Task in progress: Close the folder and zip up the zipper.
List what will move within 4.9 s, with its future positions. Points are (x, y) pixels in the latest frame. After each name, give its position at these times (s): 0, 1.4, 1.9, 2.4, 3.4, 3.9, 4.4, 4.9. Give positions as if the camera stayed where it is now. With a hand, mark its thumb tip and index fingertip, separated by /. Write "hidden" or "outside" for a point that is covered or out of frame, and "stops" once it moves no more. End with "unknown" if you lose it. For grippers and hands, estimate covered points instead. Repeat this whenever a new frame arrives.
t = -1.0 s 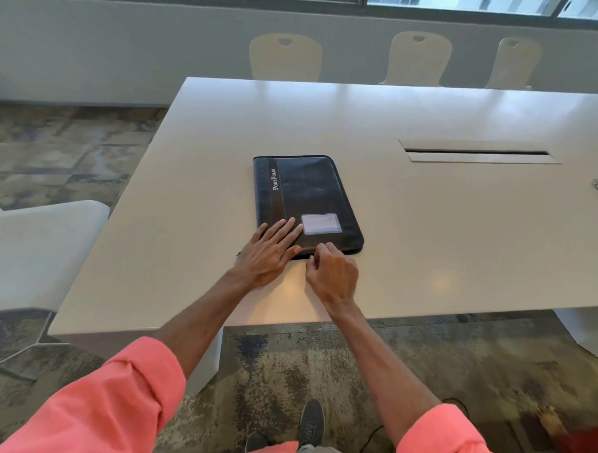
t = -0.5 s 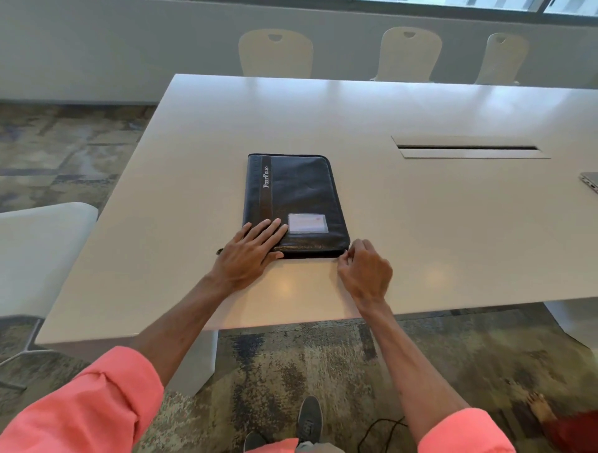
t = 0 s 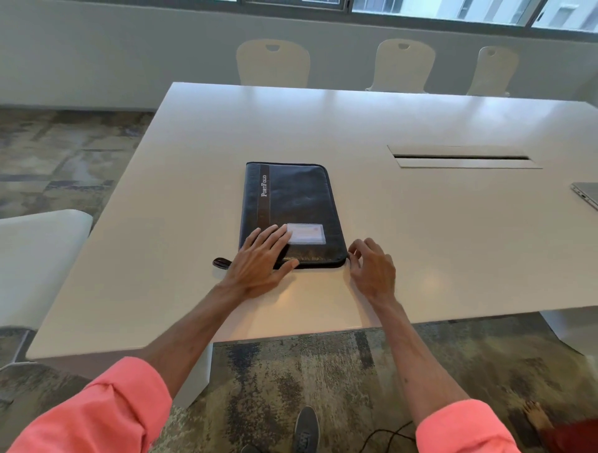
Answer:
black zippered portfolio folder: (290, 211) (290, 209) (290, 210) (289, 212) (288, 213) (291, 218) (292, 226) (288, 227)
left hand: (294, 260)/(287, 231) (329, 254)/(328, 232) (331, 263)/(329, 239) (308, 200)/(299, 184) (283, 194)/(261, 179) (270, 197)/(245, 187) (273, 202)/(255, 183) (298, 181)/(295, 163)
right hand: (351, 255)/(353, 255) (349, 235)/(354, 237) (345, 210)/(349, 213) (341, 208)/(346, 210) (341, 208)/(346, 209) (342, 194)/(347, 195) (337, 177)/(342, 178) (334, 183)/(335, 183)

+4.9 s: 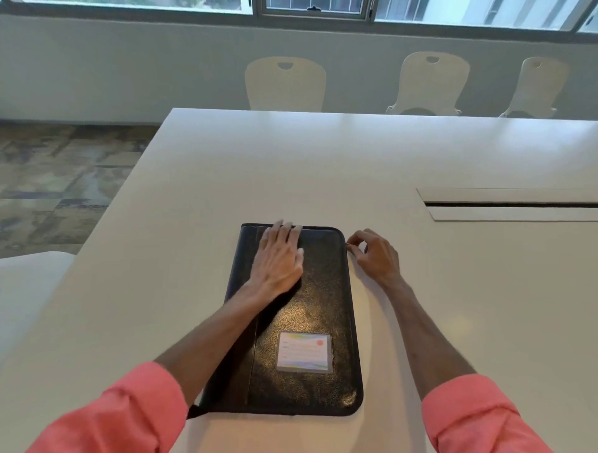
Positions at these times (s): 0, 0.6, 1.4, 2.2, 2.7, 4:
left hand: (301, 249)/(298, 225) (328, 233)/(327, 226) (325, 242)/(319, 217) (284, 253)/(245, 226) (279, 255)/(244, 226) (255, 277)/(243, 251)
right hand: (347, 247)/(349, 247) (349, 242)/(352, 244) (343, 232)/(344, 235) (291, 221)/(293, 222) (253, 218)/(254, 220) (298, 280)/(311, 254)

